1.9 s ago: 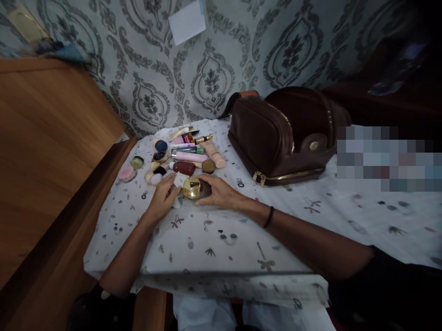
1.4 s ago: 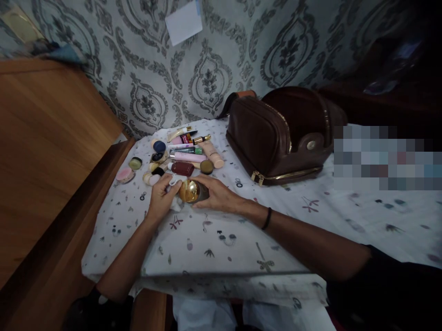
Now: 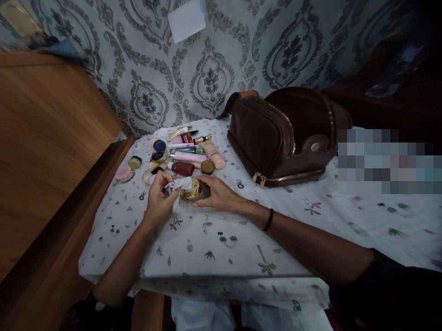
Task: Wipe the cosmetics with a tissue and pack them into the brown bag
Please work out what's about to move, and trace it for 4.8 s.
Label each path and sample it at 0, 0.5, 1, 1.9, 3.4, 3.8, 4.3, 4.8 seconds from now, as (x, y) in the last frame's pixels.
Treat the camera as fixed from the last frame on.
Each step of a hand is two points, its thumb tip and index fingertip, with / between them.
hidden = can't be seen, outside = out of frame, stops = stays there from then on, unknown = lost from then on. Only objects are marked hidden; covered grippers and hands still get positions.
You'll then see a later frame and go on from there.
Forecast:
frosted glass jar with gold lid: (191, 190) (193, 191) (191, 192) (191, 191) (191, 196) (200, 197) stops
white tissue: (180, 186) (181, 189) (182, 188) (177, 195) (177, 201) (184, 200) (184, 200) (187, 201)
left hand: (178, 186)/(174, 182) (183, 190)/(188, 186) (182, 182)/(188, 178) (175, 189)/(185, 188) (179, 187)/(186, 182) (186, 187)/(193, 183) (189, 190)/(197, 185) (191, 194)/(200, 188)
right hand: (192, 205)/(188, 182) (191, 205)/(187, 182) (190, 206)/(187, 182) (190, 205)/(186, 184) (189, 210)/(189, 186) (208, 208)/(196, 185) (204, 207)/(196, 188) (202, 202)/(195, 179)

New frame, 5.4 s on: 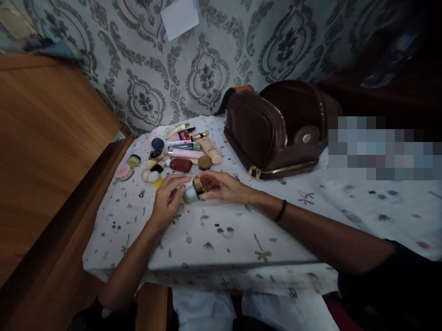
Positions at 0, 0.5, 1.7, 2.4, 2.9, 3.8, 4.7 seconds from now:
right hand: (200, 198)/(196, 183) (199, 190)/(195, 177) (202, 204)/(196, 182) (203, 211)/(196, 182) (198, 188)/(199, 184) (203, 209)/(195, 180) (202, 197)/(197, 180)

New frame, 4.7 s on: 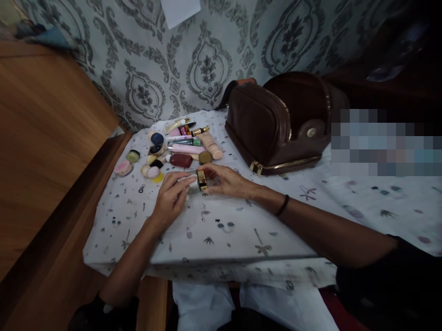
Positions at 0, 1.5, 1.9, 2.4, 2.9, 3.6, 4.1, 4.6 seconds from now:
frosted glass jar with gold lid: (198, 183) (196, 184) (199, 176) (199, 176) (196, 177) (306, 47) (300, 72) hidden
white tissue: (189, 187) (179, 188) (183, 186) (185, 188) (180, 197) (182, 192) stops
left hand: (188, 187)/(199, 179) (177, 180)/(180, 173) (180, 185)/(187, 180) (182, 189)/(190, 183) (180, 180)/(183, 173) (188, 176)/(183, 174) (189, 178)/(185, 177) (190, 178)/(186, 179)
right hand: (203, 193)/(198, 175) (207, 180)/(196, 180) (208, 172)/(200, 174) (207, 171)/(201, 173) (205, 178)/(198, 169) (320, 57)/(318, 30) (303, 73)/(308, 73) (295, 126)/(285, 120)

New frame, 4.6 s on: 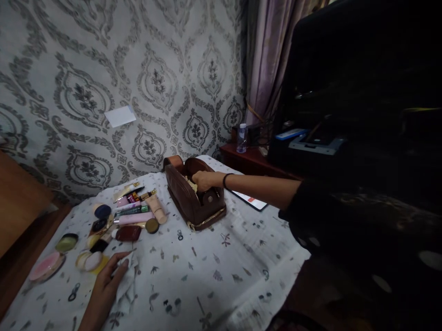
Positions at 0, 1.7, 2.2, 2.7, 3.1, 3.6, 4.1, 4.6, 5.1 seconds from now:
white tissue: (127, 280) (123, 283) (126, 280) (112, 277) (83, 213) (95, 208) (98, 227) (102, 262) (101, 261)
round powder jar with navy lid: (102, 212) (102, 212) (102, 212) (102, 212) (102, 212) (104, 210) (108, 225) (115, 251) (116, 247)
left hand: (132, 259)/(131, 257) (128, 260)/(131, 256) (127, 260)/(131, 256) (111, 260)/(117, 255) (78, 211)/(87, 204) (109, 208)/(101, 203) unknown

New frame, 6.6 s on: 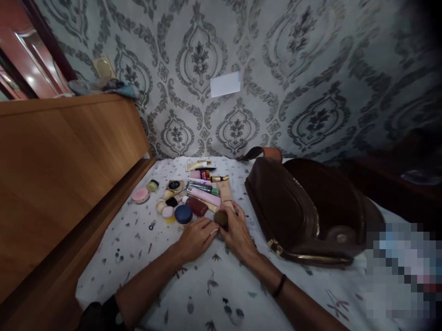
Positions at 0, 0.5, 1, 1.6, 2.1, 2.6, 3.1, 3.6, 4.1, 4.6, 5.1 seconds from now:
white tissue: (213, 234) hidden hidden hidden (152, 216) (150, 232) (185, 250) (200, 246) (199, 246) stops
small yellow jar with pale pink lid: (168, 214) (168, 214) (168, 214) (168, 214) (168, 214) (163, 221) (210, 246) (210, 244) stops
left hand: (216, 231)/(218, 232) (167, 196)/(169, 192) (144, 194)/(143, 189) (144, 196)/(142, 192) (165, 205)/(167, 200) (166, 225)/(168, 213) (200, 251)/(203, 228) (213, 256)/(213, 230) (211, 255)/(212, 232) (207, 250)/(212, 229) (207, 251)/(210, 230)
right hand: (223, 225)/(217, 209) (220, 226)/(215, 210) (219, 228)/(216, 212) (219, 226)/(215, 210) (219, 225)/(215, 210) (216, 224)/(213, 210) (210, 255)/(209, 235) (211, 254)/(211, 240) (209, 250)/(211, 236) (212, 250)/(209, 231) (214, 244)/(210, 232)

